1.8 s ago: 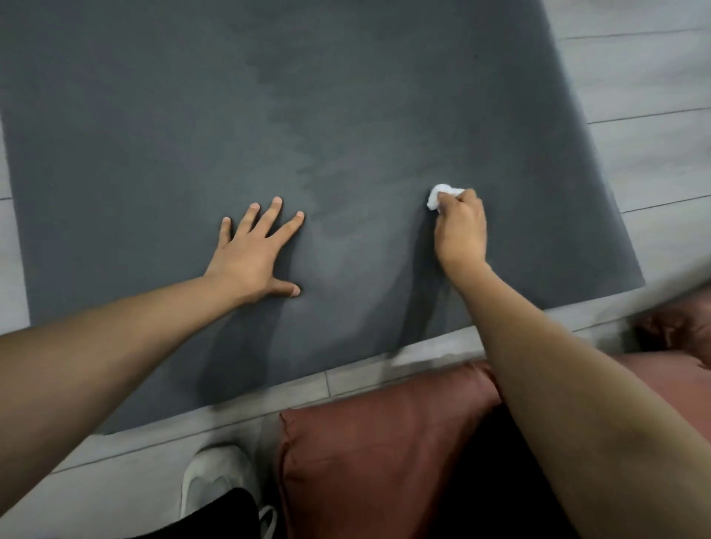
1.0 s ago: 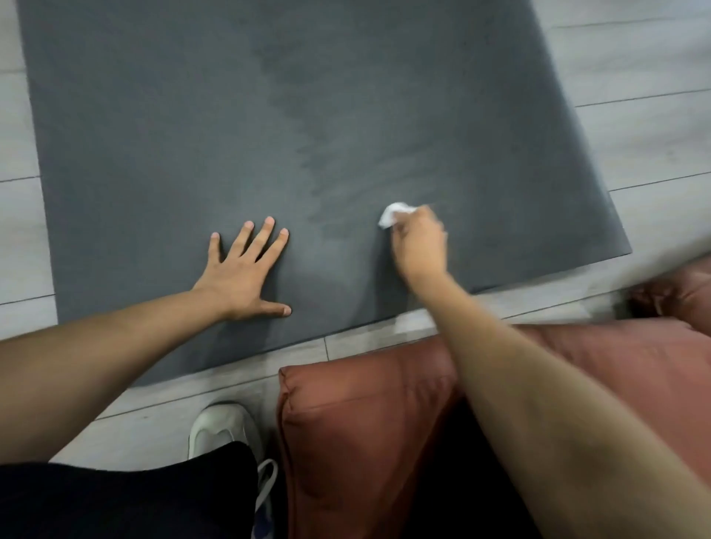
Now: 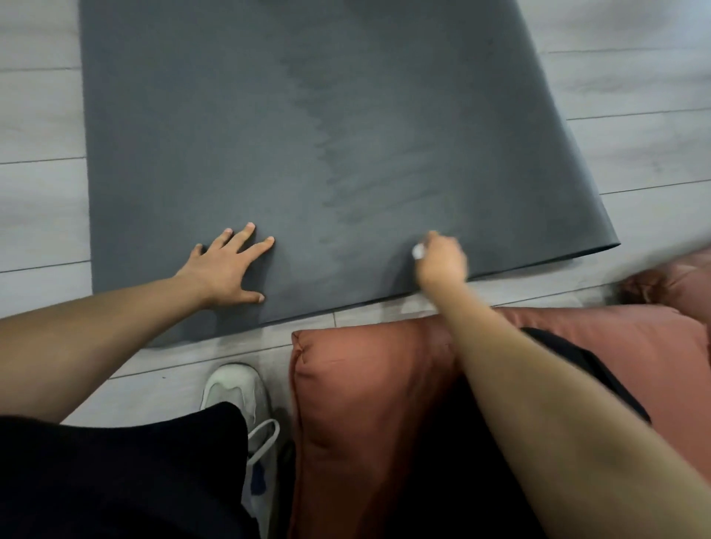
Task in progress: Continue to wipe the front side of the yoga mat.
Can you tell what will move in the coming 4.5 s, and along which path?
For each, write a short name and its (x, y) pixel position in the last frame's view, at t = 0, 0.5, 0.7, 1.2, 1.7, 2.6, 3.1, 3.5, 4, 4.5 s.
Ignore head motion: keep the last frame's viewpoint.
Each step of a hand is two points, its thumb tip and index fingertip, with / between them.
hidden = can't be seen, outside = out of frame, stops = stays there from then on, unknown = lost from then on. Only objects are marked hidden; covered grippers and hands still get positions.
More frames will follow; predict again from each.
crumpled white wipe: (420, 251) (313, 251) (429, 215) (290, 172) outside outside outside outside outside outside
left hand: (266, 298)/(270, 233) (241, 286)/(239, 232) (216, 276)/(221, 246) (194, 180)/(192, 160) (175, 69)/(152, 43) (175, 77)/(154, 49) stops
right hand: (428, 252)/(429, 249) (326, 260)/(320, 256) (436, 225)/(435, 219) (298, 188)/(289, 180) (230, 5)/outside outside outside outside outside outside

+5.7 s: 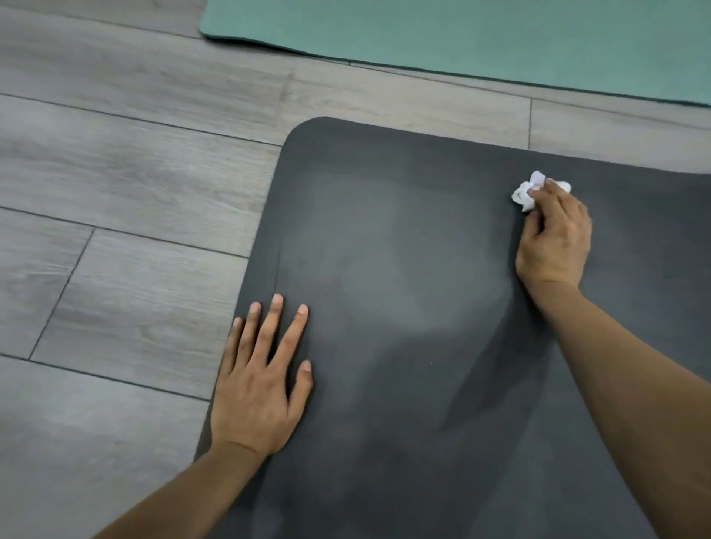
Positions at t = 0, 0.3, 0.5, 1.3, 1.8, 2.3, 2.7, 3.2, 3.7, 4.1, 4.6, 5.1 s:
crumpled white wipe: (534, 190) (479, 184) (316, 172) (291, 191) (525, 239) (377, 231) (337, 225) (511, 269) (520, 263) (426, 260) (337, 278) (260, 267)
left hand: (302, 361)/(297, 309) (301, 360)/(298, 306) (299, 363)/(298, 309) (300, 363)/(297, 309) (300, 362)/(296, 305) (300, 363)/(296, 306) (300, 363)/(295, 306) (301, 360)/(297, 307) (302, 424)/(303, 367) (294, 436)/(292, 374) (288, 438)/(292, 375) (289, 436)/(287, 376)
right hand: (542, 215)/(534, 196) (489, 203)/(470, 192) (315, 188)/(308, 190) (293, 215)/(286, 219) (529, 256)/(510, 255) (381, 247)/(376, 250) (342, 241)/(341, 242) (511, 291)/(500, 276) (519, 286)/(516, 263) (434, 284)/(420, 267) (341, 301)/(336, 296) (265, 288)/(259, 285)

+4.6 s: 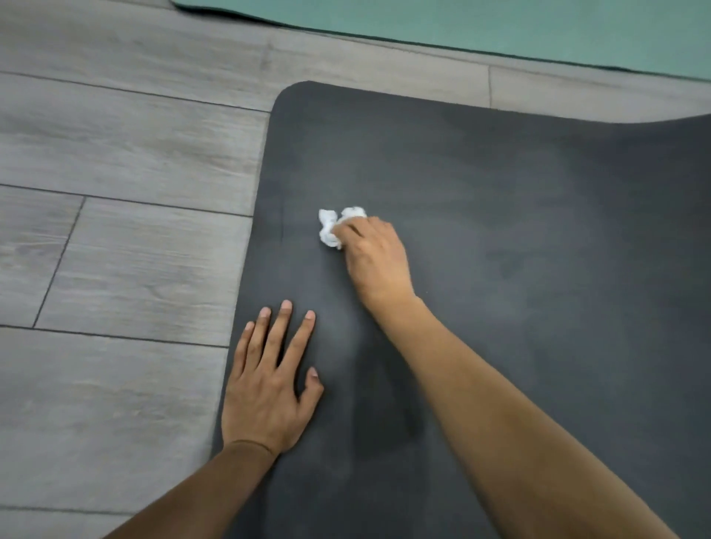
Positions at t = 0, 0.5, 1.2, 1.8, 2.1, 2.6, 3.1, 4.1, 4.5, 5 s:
crumpled white wipe: (338, 224) (265, 219) (354, 204) (448, 248) (465, 263) (471, 242) (384, 226) (495, 259) (251, 263) (282, 252)
left hand: (308, 369)/(305, 315) (307, 369)/(299, 318) (307, 367)/(303, 312) (308, 367)/(303, 313) (308, 366)/(304, 314) (307, 366)/(303, 313) (309, 365)/(303, 311) (319, 400)/(306, 362) (311, 439)/(303, 378) (307, 443)/(304, 378)
right hand: (343, 244)/(338, 242) (271, 239)/(264, 237) (355, 207)/(349, 218) (461, 257)/(448, 253) (487, 250)/(498, 237) (490, 263)/(477, 253) (392, 247)/(381, 239) (512, 280)/(495, 268) (276, 285)/(263, 279) (295, 259)/(288, 256)

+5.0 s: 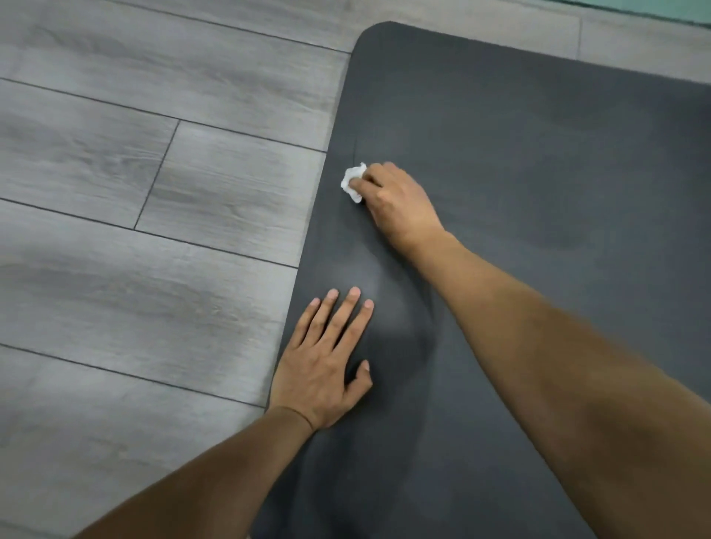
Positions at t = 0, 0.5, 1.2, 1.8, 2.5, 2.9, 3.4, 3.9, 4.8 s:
crumpled white wipe: (354, 182) (481, 222) (503, 247) (415, 271) (421, 266) (501, 288) (322, 272) (286, 342) (291, 308)
left hand: (360, 361)/(363, 301) (359, 360)/(364, 301) (364, 359)/(366, 304) (374, 413)/(353, 335) (367, 402)/(348, 333) (366, 396)/(342, 364) (313, 495)/(311, 439) (321, 529)/(320, 440) (321, 522)/(316, 439)
right hand: (367, 190)/(359, 188) (493, 241)/(483, 234) (513, 271)/(500, 261) (425, 297)/(412, 285) (422, 285)/(408, 277) (507, 314)/(496, 295) (339, 286)/(329, 284) (307, 350)/(301, 342) (312, 324)/(299, 317)

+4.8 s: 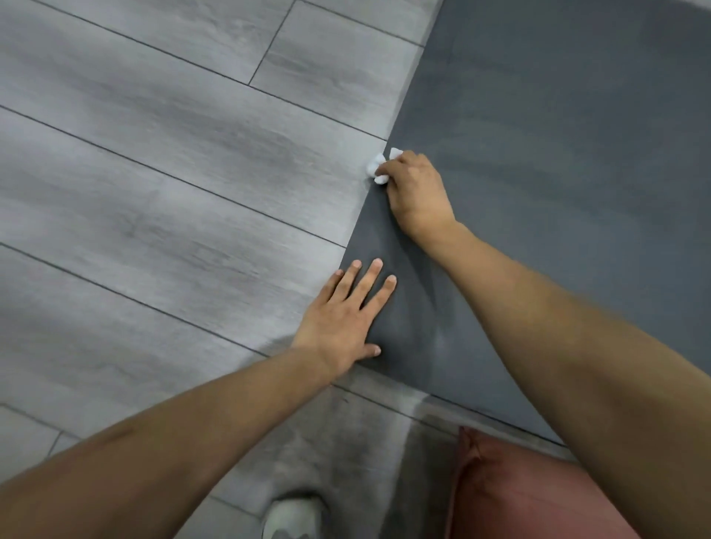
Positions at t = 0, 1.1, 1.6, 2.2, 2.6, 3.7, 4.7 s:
crumpled white wipe: (382, 166) (402, 174) (634, 206) (509, 208) (537, 208) (452, 232) (387, 271)
left hand: (381, 344)/(391, 271) (398, 292)/(399, 252) (409, 306)/(411, 260) (412, 308)/(412, 260) (407, 338)/(392, 291) (396, 372)/(370, 319) (380, 385)/(372, 316)
right hand: (399, 181)/(385, 177) (415, 188)/(404, 184) (638, 235)/(619, 226) (514, 233)/(505, 228) (540, 227)/(534, 218) (454, 268)/(443, 252) (383, 304)/(379, 286)

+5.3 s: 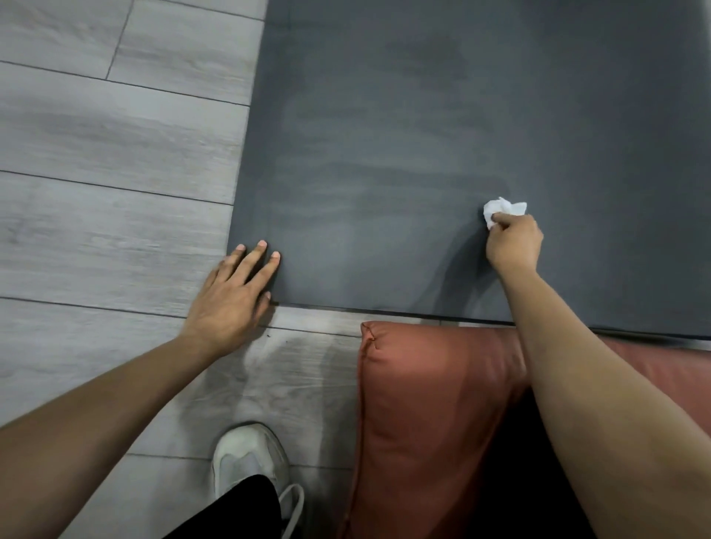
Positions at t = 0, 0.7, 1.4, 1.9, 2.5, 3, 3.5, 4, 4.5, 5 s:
crumpled white wipe: (502, 212) (258, 259) (322, 221) (320, 234) (310, 251) (451, 252) (425, 275) (317, 265) (441, 235) (473, 182)
left hand: (270, 291)/(272, 253) (237, 263)/(224, 250) (275, 290)/(271, 255) (281, 311)/(288, 267) (289, 308)/(279, 255) (291, 309)/(279, 269) (279, 310)/(276, 268) (295, 313)/(296, 273) (298, 272)/(294, 236) (293, 276)/(290, 244)
right hand: (501, 230)/(490, 229) (278, 283)/(270, 283) (335, 234)/(330, 235) (333, 248)/(330, 245) (322, 270)/(312, 257) (450, 264)/(444, 253) (432, 272)/(433, 271) (329, 270)/(327, 261) (446, 260)/(431, 246) (477, 201)/(471, 196)

